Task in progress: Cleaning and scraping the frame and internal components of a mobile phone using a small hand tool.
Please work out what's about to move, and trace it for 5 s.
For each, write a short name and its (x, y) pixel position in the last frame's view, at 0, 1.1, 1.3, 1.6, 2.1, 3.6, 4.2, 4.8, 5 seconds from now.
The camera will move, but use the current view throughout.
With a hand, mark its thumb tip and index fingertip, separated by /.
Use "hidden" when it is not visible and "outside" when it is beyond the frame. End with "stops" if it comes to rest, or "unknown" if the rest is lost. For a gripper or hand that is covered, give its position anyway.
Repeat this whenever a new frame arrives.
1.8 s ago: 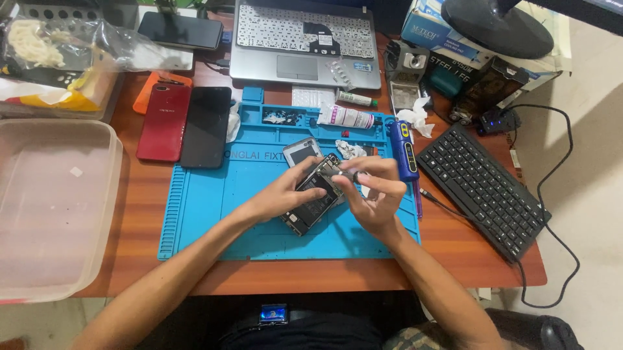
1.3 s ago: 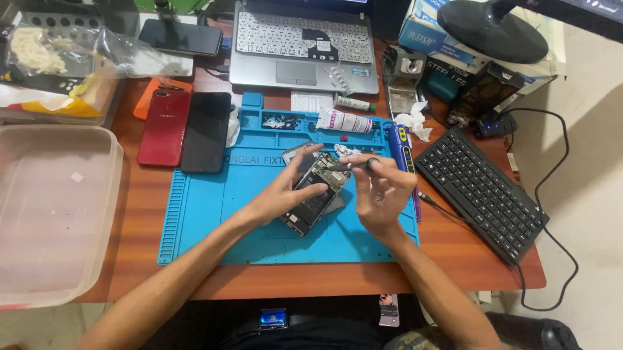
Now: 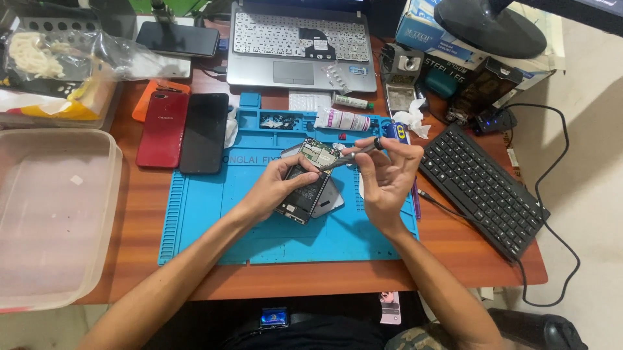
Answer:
opened black smartphone: (309, 182) (311, 198) (310, 198) (310, 198) (312, 199) (314, 202) (312, 202) (276, 148) (273, 145)
small precision screwdriver: (352, 156) (343, 170) (342, 170) (341, 170) (339, 169) (335, 172) (332, 177) (349, 151) (351, 152)
left hand: (321, 178)/(322, 175) (324, 192)/(325, 159) (325, 194)/(325, 160) (326, 195)/(327, 161) (326, 195)/(329, 164) (331, 197)/(330, 163) (325, 191)/(328, 157) (256, 123)/(291, 131) (263, 131)/(277, 123)
right hand: (361, 153)/(384, 140) (337, 173)/(353, 167) (338, 173)/(353, 167) (337, 175)/(351, 170) (335, 170)/(345, 168) (333, 172)/(345, 169) (325, 179)/(336, 180) (348, 155)/(342, 138) (349, 159)/(346, 143)

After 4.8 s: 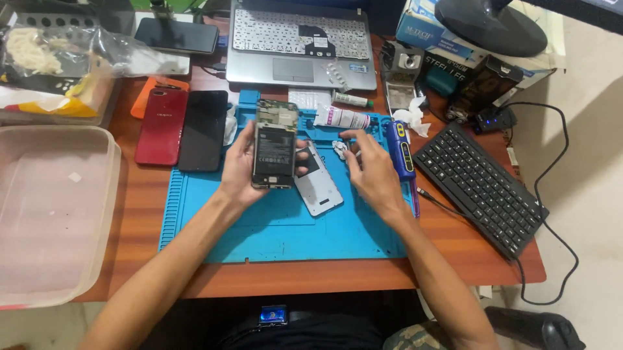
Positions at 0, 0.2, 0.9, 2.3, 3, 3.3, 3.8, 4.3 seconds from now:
opened black smartphone: (274, 145) (272, 143) (282, 143) (299, 162) (302, 166) (308, 172) (298, 169) (294, 156)
left hand: (255, 120)/(290, 128) (262, 128)/(276, 120) (279, 141)/(271, 123) (294, 155)/(292, 139) (283, 142)/(281, 154) (280, 134)/(270, 153) (287, 149)/(295, 143) (278, 138)/(283, 132)
right hand: (347, 153)/(341, 135) (348, 156)/(345, 141) (323, 180)/(320, 157) (315, 166)/(309, 149) (316, 166)/(309, 148) (321, 163)/(312, 145) (323, 158)/(316, 141) (309, 185)/(320, 137)

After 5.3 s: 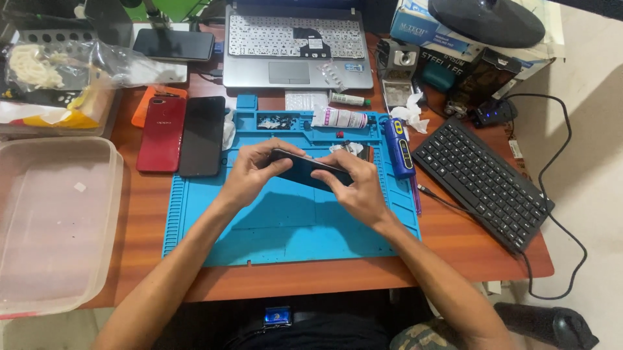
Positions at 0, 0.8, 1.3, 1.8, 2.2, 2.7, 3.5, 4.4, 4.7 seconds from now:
opened black smartphone: (309, 170) (307, 168) (298, 152) (288, 146) (307, 165) (309, 164) (301, 160) stops
silver phone back cover: (310, 159) (306, 156) (300, 138) (305, 151) (309, 161) (311, 161) (301, 152) (300, 155) (300, 149)
left hand: (293, 159)/(302, 153) (296, 157)/(305, 151) (279, 141)/(285, 129) (271, 135)/(290, 125) (303, 166)/(301, 165) (301, 163)/(301, 159) (287, 160)/(291, 157) (288, 158)/(295, 151) (297, 156)/(298, 140)
right hand: (314, 171)/(316, 164) (314, 166)/(312, 154) (337, 151)/(336, 142) (307, 173)/(314, 148) (319, 167)/(313, 156) (316, 168)/(311, 160) (319, 158)/(309, 147) (320, 156)/(306, 153) (321, 152)/(308, 148)

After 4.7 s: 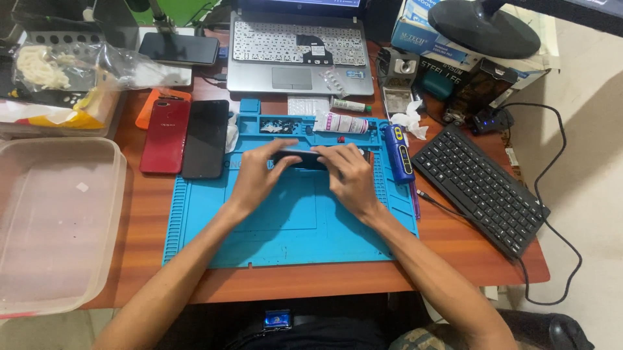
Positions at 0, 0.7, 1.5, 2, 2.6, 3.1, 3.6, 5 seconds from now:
opened black smartphone: (304, 159) (307, 163) (325, 158) (326, 167) (301, 164) (298, 166) stops
left hand: (300, 159)/(301, 143) (306, 163)/(312, 162) (316, 168)/(326, 169) (313, 162)/(306, 181) (286, 139)/(286, 142) (282, 137)/(285, 142) stops
right hand: (323, 155)/(311, 151) (325, 159)/(317, 155) (340, 148)/(345, 134) (343, 146)/(338, 131) (315, 164)/(317, 147) (301, 190)/(307, 144) (299, 191)/(304, 145) (295, 191)/(302, 146)

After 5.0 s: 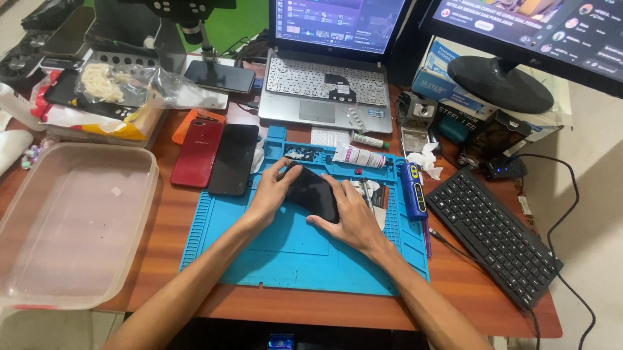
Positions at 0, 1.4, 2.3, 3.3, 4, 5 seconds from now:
opened black smartphone: (312, 192) (311, 193) (168, 173) (75, 182) (104, 182) (104, 182)
red Oppo smartphone: (197, 153) (197, 153) (197, 153) (197, 153) (200, 149) (273, 159)
left hand: (303, 165)/(304, 168) (297, 165)/(300, 171) (143, 158)/(135, 144) (140, 153)/(136, 139) (202, 158)/(177, 125) (285, 145)/(271, 141)
right hand: (311, 217)/(322, 175) (311, 216)/(319, 174) (167, 198)/(158, 152) (153, 151)/(146, 142) (210, 131)/(214, 121) (278, 126)/(279, 119)

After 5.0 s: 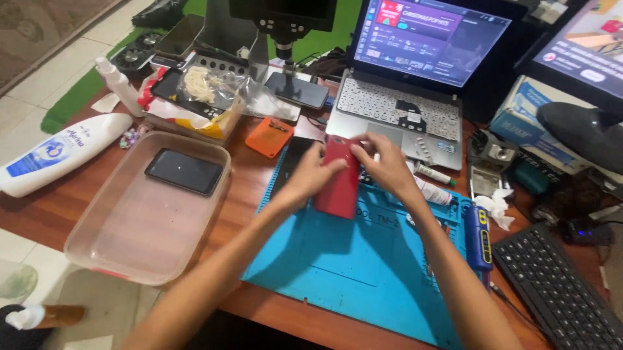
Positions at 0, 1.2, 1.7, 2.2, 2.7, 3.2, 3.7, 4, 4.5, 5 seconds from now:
red Oppo smartphone: (339, 178) (368, 206) (370, 207) (373, 209) (379, 216) (389, 222) (394, 228) (394, 228) (391, 224) (393, 230)
flat pry blade with dark handle: hidden (441, 247) (441, 246) (476, 212) (478, 200) (466, 234) (471, 231) (473, 230) (452, 220) (471, 223)
left hand: (356, 167)/(341, 160) (390, 185)/(387, 184) (388, 185)/(388, 185) (392, 181)/(391, 179) (401, 193)/(399, 190) (425, 222)/(419, 204) (420, 233)/(425, 212) (418, 235)/(422, 212) (422, 223)/(418, 214) (422, 235)/(426, 217)
right hand: (350, 147)/(350, 139) (444, 240)/(444, 223) (440, 253)/(446, 225) (456, 217)/(470, 196) (463, 204)/(460, 201) (433, 213)/(435, 206) (429, 213)/(430, 210) (428, 213)/(428, 212) (414, 217)/(415, 213) (427, 210)/(429, 206)

